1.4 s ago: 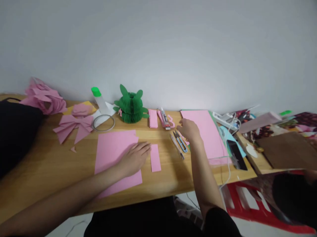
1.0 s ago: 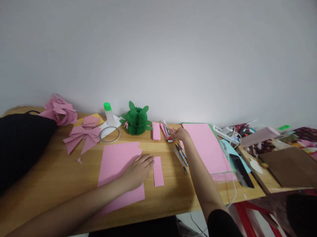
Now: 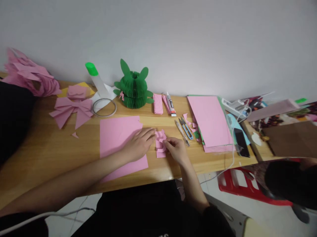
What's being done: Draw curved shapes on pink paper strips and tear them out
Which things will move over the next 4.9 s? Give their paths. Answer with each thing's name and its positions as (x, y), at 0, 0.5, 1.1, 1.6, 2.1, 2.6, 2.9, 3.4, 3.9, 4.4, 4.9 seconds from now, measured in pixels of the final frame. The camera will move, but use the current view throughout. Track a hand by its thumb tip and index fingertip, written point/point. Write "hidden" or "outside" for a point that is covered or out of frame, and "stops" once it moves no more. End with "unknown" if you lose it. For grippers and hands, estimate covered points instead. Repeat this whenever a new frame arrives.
right hand: (161, 141)/(162, 147) (157, 145)/(159, 146) (158, 145)/(159, 147) (158, 144)/(159, 147) (158, 144)/(159, 146) (159, 144)/(159, 146) (159, 144)/(159, 146) (161, 145)/(160, 144) (160, 152)/(156, 143) stops

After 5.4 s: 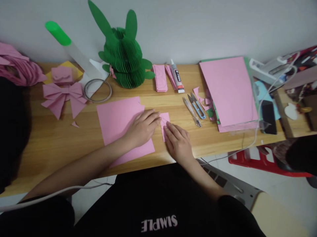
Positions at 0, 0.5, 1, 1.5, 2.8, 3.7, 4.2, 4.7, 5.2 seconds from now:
clear pen: (191, 113) (191, 113) (191, 113) (189, 106) (185, 126) (183, 126) (181, 122) (179, 118) (180, 119)
left hand: (154, 125)/(161, 121) (156, 127)/(162, 123) (158, 131)/(165, 127) (156, 130)/(164, 127) (158, 131)/(162, 130) stops
right hand: (167, 136)/(162, 127) (167, 136)/(163, 128) (170, 132)/(165, 126) (194, 112)/(188, 104) (171, 117)/(171, 122) (168, 117)/(169, 122) (165, 115)/(165, 118) stops

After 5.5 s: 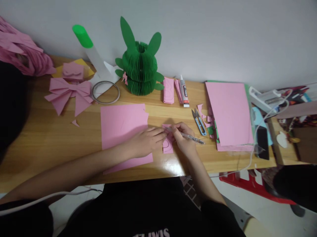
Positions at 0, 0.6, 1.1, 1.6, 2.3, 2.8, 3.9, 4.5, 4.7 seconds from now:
clear pen: (186, 136) (188, 138) (190, 141) (190, 143) (189, 146) (189, 147) (190, 147) (192, 148) (184, 159)
right hand: (171, 127)/(171, 131) (173, 130)/(173, 134) (176, 131)/(176, 137) (176, 132)/(177, 138) (176, 137)/(176, 141) (174, 138)/(175, 143) (177, 136)/(176, 141) (184, 135)/(178, 137) (173, 147)/(169, 141)

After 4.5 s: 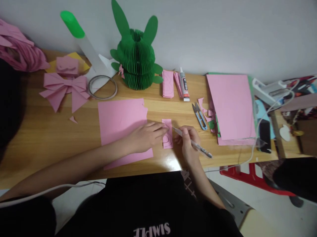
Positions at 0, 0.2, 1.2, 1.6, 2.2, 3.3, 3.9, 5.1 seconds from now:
clear pen: (192, 143) (184, 154) (173, 160) (188, 142) (187, 137) (183, 134) (186, 136) (184, 131)
right hand: (183, 129)/(178, 132) (173, 142)/(169, 136) (170, 146)/(164, 138) (173, 135)/(168, 132) (170, 134)/(169, 130) (167, 130)/(163, 127) (170, 133)/(167, 131) (167, 133)/(165, 131)

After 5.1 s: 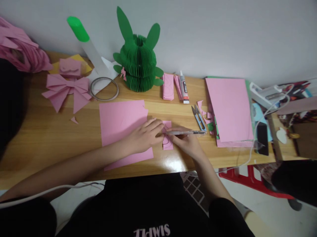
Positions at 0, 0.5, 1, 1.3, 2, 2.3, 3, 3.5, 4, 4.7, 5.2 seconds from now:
clear pen: (184, 133) (198, 140) (178, 163) (177, 161) (177, 163) (177, 163) (191, 150) (190, 150) (189, 150) (186, 144) (187, 143)
left hand: (159, 135)/(159, 137) (159, 135)/(161, 137) (154, 131)/(161, 135) (154, 131)/(165, 131) (154, 159)/(162, 147) stops
right hand: (167, 135)/(165, 132) (182, 133)/(179, 128) (171, 150)/(167, 142) (171, 148)/(167, 140) (171, 148)/(168, 141) (172, 149)/(169, 142) (178, 141)/(174, 137) (176, 144)/(170, 141) (174, 143)/(170, 141) (169, 140)/(165, 138) (171, 139)/(165, 138)

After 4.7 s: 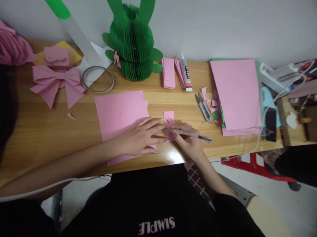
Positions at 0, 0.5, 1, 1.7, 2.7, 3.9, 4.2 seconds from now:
clear pen: (190, 134) (191, 134) (196, 140) (194, 144) (192, 144) (187, 153) (191, 150)
left hand: (156, 151)/(167, 140) (157, 151)/(167, 139) (157, 150)/(167, 139) (158, 151)/(166, 139) (156, 150)/(167, 140) (167, 153)/(168, 139) (169, 153)/(167, 138)
right hand: (173, 131)/(167, 129) (174, 130)/(168, 130) (177, 135)/(173, 135) (175, 139)/(169, 138) (174, 139)/(169, 137) (176, 140)/(171, 132) (178, 137)/(173, 129)

